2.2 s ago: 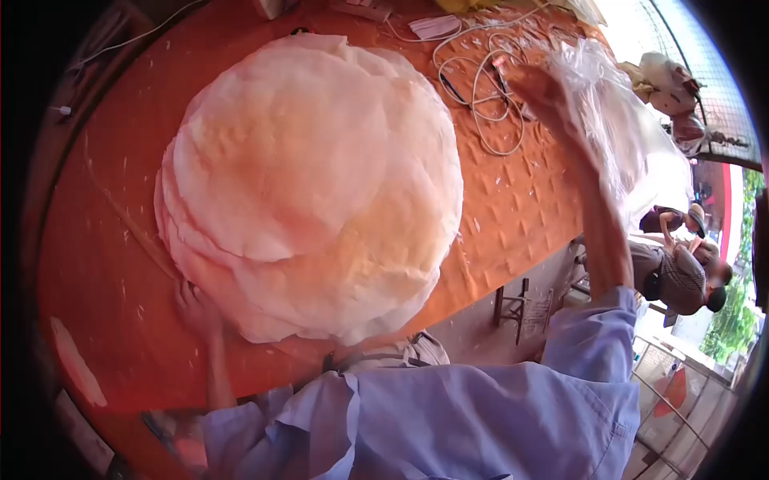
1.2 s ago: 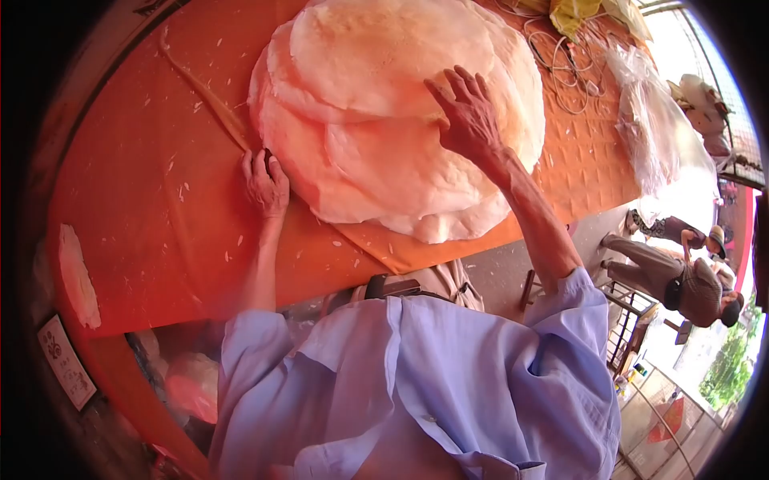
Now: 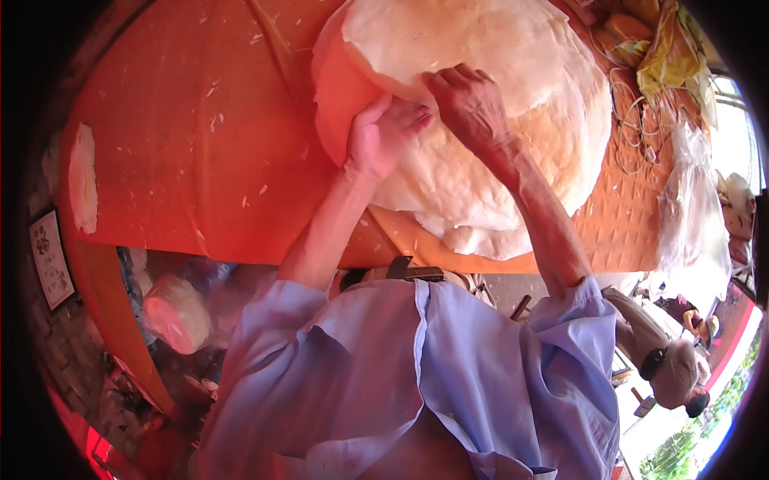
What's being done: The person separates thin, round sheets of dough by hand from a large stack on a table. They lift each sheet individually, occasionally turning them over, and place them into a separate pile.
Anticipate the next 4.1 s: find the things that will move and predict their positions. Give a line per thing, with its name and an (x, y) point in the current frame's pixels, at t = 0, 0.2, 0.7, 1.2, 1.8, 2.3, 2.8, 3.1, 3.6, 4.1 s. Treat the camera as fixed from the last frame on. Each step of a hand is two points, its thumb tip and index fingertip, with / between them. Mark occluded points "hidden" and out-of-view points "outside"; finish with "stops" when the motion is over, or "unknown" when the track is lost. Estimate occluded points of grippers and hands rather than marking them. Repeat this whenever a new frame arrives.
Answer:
thin round dough sheets: (454, 42) (453, 46) (466, 57) (487, 102) (497, 120) (509, 91) (562, 90) (549, 124) (549, 138) (550, 138)
left hand: (383, 94)/(402, 95) (381, 87)/(403, 88) (378, 176)/(385, 171) (422, 178)/(424, 181) (417, 171)/(432, 165) (338, 186)/(338, 179) (448, 180)/(453, 177) (495, 178)/(500, 173) (495, 164)/(509, 165) (524, 156)/(529, 148)
right hand: (444, 96)/(437, 84) (452, 107)/(441, 84) (489, 120)/(478, 110) (538, 186)/(519, 159) (494, 236)/(493, 198) (515, 183)/(490, 158) (607, 165)/(596, 134) (576, 202)/(573, 175) (567, 209)/(570, 183) (538, 187)/(551, 163)

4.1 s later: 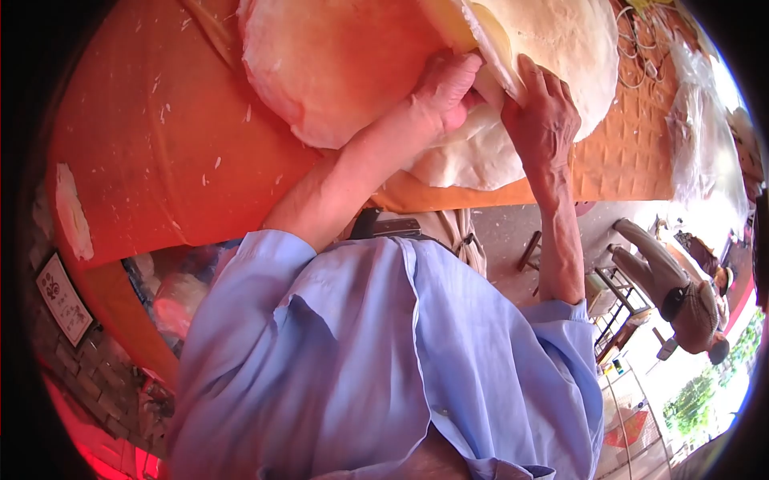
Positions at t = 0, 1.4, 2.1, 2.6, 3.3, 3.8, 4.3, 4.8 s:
thin round dough sheets: (529, 48) (523, 52) (511, 85) (467, 81) (448, 110) (444, 98) (444, 98) (239, 128)
left hand: (486, 54)/(493, 47) (463, 59)/(483, 50) (478, 84)/(491, 83) (383, 106)/(403, 104) (373, 118)/(374, 105) (356, 96)/(345, 73) (352, 98)/(343, 77) (162, 151)/(160, 132)
right hand: (515, 91)/(525, 60) (528, 97)/(522, 77) (583, 97)/(591, 97) (678, 124)/(686, 102) (599, 163)/(588, 158) (560, 113)/(574, 106) (557, 97)/(556, 105) (308, 98)/(318, 94)

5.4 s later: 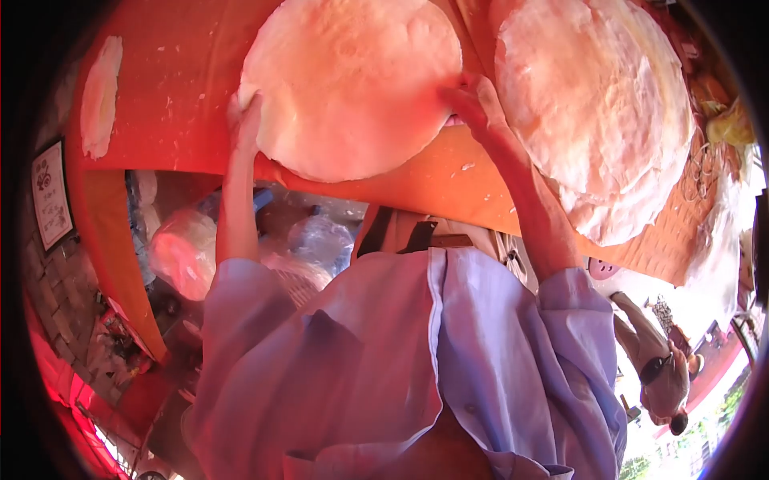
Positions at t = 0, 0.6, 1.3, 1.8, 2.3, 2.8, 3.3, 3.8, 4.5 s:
thin round dough sheets: hidden (572, 102) (622, 131) (642, 133) (711, 175) (732, 171) (670, 141) (707, 124) (706, 115)
left hand: (257, 94)/(254, 87) (391, 120)/(386, 95) (562, 141)/(566, 142) (590, 130)/(588, 116) (546, 114)/(532, 98) (531, 101)/(519, 88) (549, 105)/(551, 95) (567, 107)/(569, 102) (573, 107)/(572, 118)
right hand: (435, 88)/(435, 88) (644, 163)/(639, 166) (660, 180)/(664, 169) (598, 198)/(618, 174) (694, 202)/(699, 202) (713, 189)/(718, 198) (640, 160)/(647, 164) (712, 157)/(713, 145) (723, 154)/(719, 132)

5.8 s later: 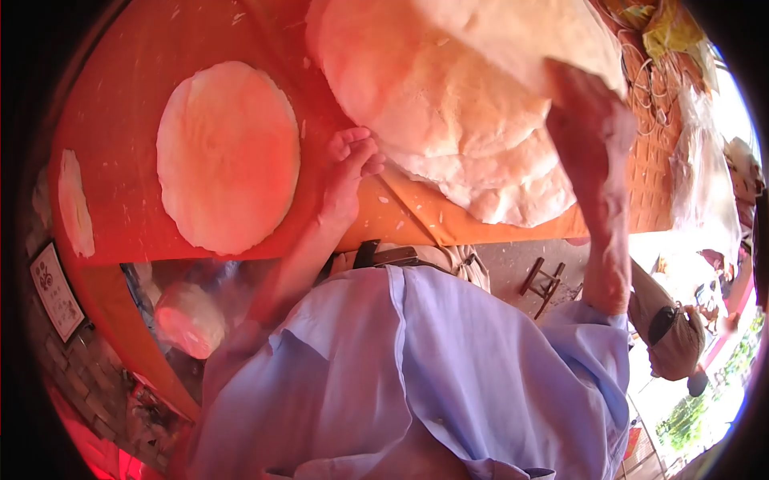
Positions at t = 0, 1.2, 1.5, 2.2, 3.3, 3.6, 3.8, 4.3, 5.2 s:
thin round dough sheets: (529, 36) (437, 70) (503, 39) (443, 70) (471, 59) (479, 53) (459, 86) (458, 97) (461, 102)
left hand: (372, 137)/(373, 131) (353, 118)/(380, 105) (360, 145)/(368, 139) (347, 116)/(349, 106) (362, 150)/(367, 145) (374, 152)/(379, 147) (394, 160)/(400, 149) (404, 156)/(410, 142) (412, 142)/(410, 124)
right hand: (569, 96)/(551, 63) (417, 126)/(424, 102) (515, 64)/(493, 44) (453, 118)/(449, 116) (486, 101)/(469, 75) (539, 88)/(516, 61) (498, 157)/(484, 139) (495, 161)/(484, 134) (430, 164)/(440, 127)

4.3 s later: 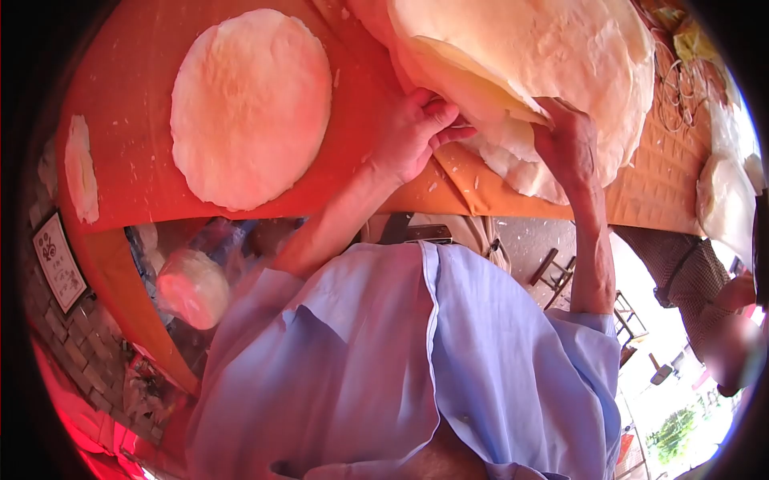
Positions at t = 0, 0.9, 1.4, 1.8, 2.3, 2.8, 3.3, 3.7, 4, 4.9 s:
thin round dough sheets: (511, 54) (513, 60) (547, 82) (533, 71) (510, 54) (513, 63) (497, 63) (489, 57) (476, 49) (250, 120)
left hand: (453, 105)/(458, 93) (458, 95)/(456, 78) (467, 80)/(486, 79) (449, 87)/(467, 87) (438, 99)/(466, 95) (451, 108)/(450, 86) (414, 108)/(417, 92) (399, 94)/(397, 74) (341, 74)/(337, 46) (181, 187)/(179, 176)
right hand: (542, 125)/(533, 97) (478, 118)/(492, 80) (677, 91)/(688, 81) unknown

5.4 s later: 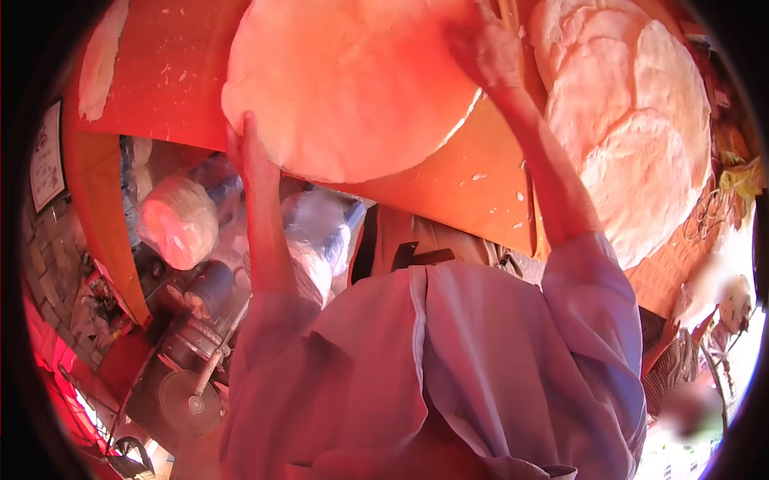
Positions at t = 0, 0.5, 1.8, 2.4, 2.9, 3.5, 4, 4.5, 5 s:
thin round dough sheets: (354, 78) (355, 66) (383, 61) stops
thin round dough sheet: (637, 186) (637, 186) (705, 196) (655, 178) (652, 174) (637, 171) (628, 190) stops
left hand: (248, 112)/(242, 104) (258, 115)/(245, 106) (630, 201)/(632, 202) (648, 213)/(644, 199) (643, 228)/(638, 200) (603, 205)/(610, 186) (572, 196)/(579, 181) (575, 198)/(586, 176) (583, 186)/(582, 162)
right hand: (458, 22)/outside (487, 46)/(514, 16) (695, 285)/(698, 285) (635, 239)/(632, 222) (632, 226)/(630, 220) (621, 222)/(621, 219) (727, 228)/(728, 218) (716, 275)/(722, 265) (583, 269)/(587, 264)

